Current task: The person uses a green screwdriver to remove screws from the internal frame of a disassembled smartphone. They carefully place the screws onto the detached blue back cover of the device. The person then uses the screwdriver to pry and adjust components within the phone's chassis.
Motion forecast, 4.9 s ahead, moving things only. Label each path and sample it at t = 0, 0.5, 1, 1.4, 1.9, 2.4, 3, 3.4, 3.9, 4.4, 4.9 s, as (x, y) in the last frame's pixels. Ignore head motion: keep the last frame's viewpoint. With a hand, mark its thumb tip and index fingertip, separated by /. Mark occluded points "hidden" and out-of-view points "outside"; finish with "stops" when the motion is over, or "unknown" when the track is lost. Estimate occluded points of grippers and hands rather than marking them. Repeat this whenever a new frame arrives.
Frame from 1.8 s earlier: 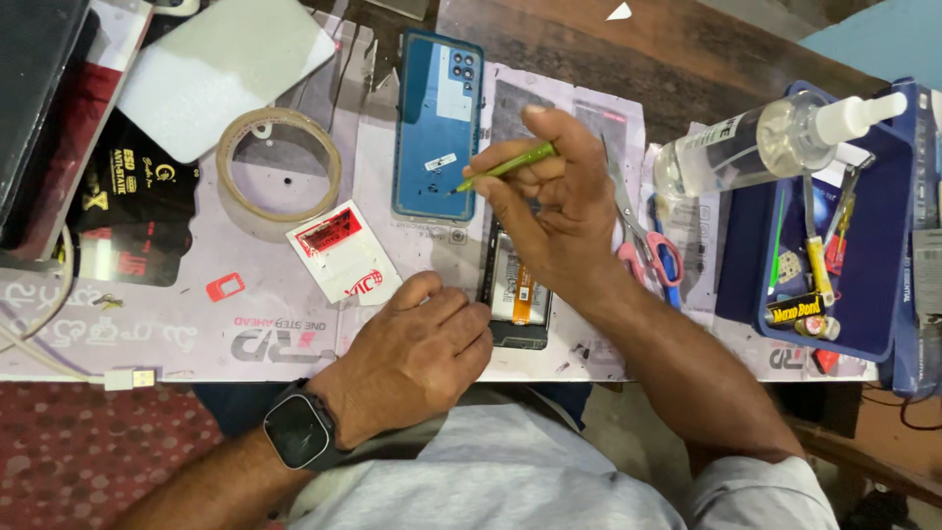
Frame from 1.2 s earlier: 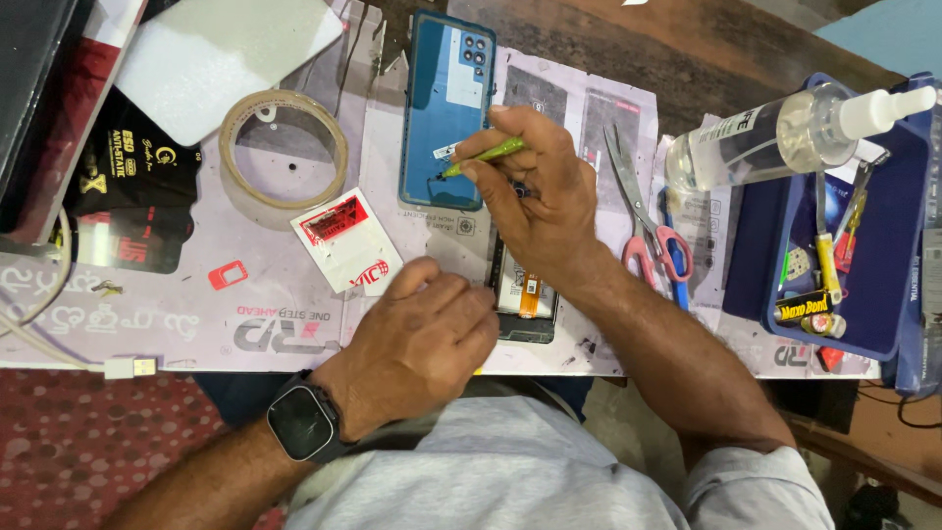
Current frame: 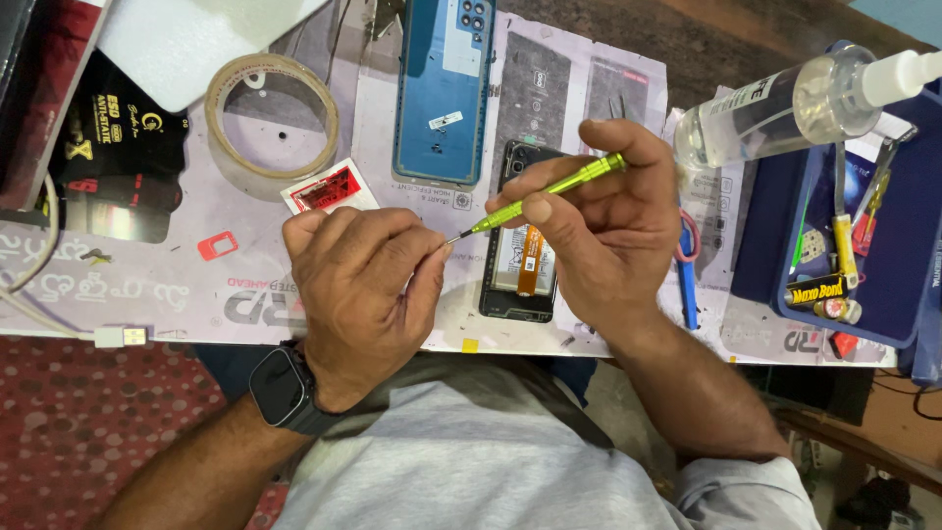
green precision screwdriver: (542, 194) (538, 208) (546, 223) (647, 293) (642, 326) (637, 323) (634, 322) (619, 326) (598, 330) stops
left hand: (447, 249)/(436, 240) (448, 252)/(435, 250) (460, 253)/(444, 242) (479, 272)/(462, 254) (488, 324)/(495, 295) (482, 314)/(494, 297) (485, 318)/(494, 297) stops
right hand: (539, 201)/(584, 139) (531, 218)/(579, 162) (538, 235)/(600, 176) (633, 288)/(708, 253) (621, 332)/(686, 307) (612, 330)/(675, 304) (605, 324)/(665, 300) (586, 345)/(618, 326) (606, 336)/(619, 321) (588, 354)/(609, 325) (589, 340)/(603, 317)

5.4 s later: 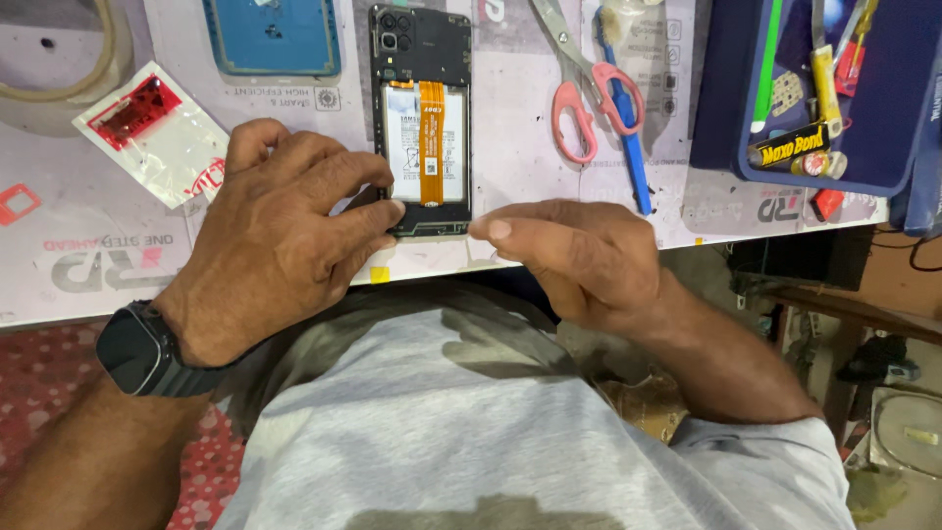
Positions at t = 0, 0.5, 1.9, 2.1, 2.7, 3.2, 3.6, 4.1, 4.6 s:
green precision screwdriver: hidden hidden hidden (501, 218) (498, 223) (496, 227) (494, 230) (486, 230) (467, 196)
left hand: (392, 247)/(394, 214) (395, 243)/(397, 214) (374, 230)/(389, 207) (365, 229)/(384, 212) (370, 230)/(385, 212) (370, 232)/(382, 218) (368, 230)/(380, 217) (373, 235)/(380, 220) (345, 241)/(347, 225)
right hand: (510, 240)/(496, 217) (498, 241)/(511, 206) (518, 218)/(522, 220) (524, 215)/(535, 212) (505, 212)/(506, 203) (506, 225)/(498, 207) (542, 224)/(542, 221) (524, 229)/(513, 211) (481, 184)/(457, 122)

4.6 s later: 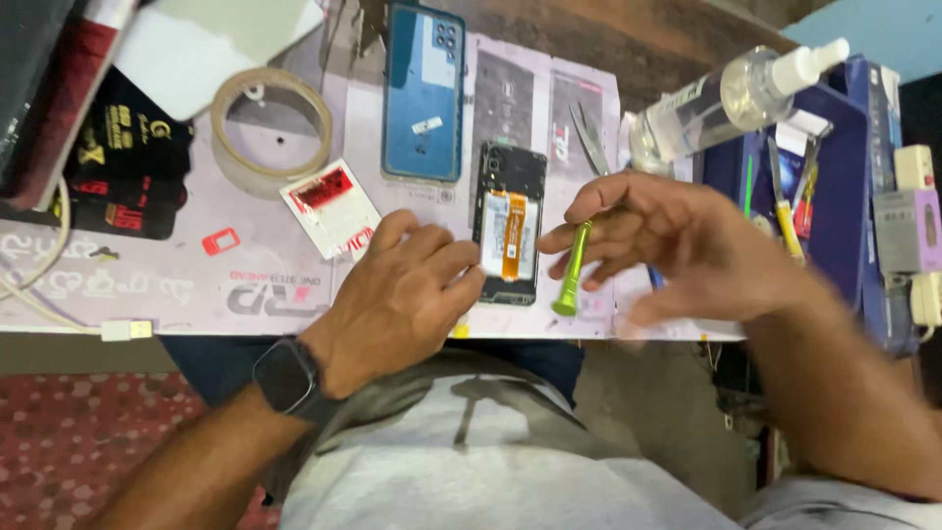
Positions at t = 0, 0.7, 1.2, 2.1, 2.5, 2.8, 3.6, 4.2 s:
green precision screwdriver: (574, 265) (496, 68) (460, 82) (456, 87) (471, 95) (504, 94) (510, 84) (491, 102)
left hand: (460, 297)/(465, 285) (422, 250)/(409, 231) (422, 240)/(408, 219) (415, 238)/(406, 217) (412, 236)/(406, 219) (407, 222)/(403, 194) (427, 154)/(420, 148) (378, 120)/(368, 113)
right hand: (590, 257)/(568, 218) (466, 96)/(518, 9) (444, 104)/(476, 26) (440, 100)/(472, 28) (455, 106)/(491, 38) (490, 103)/(529, 38) (492, 87)/(533, 33) (469, 110)/(501, 49)

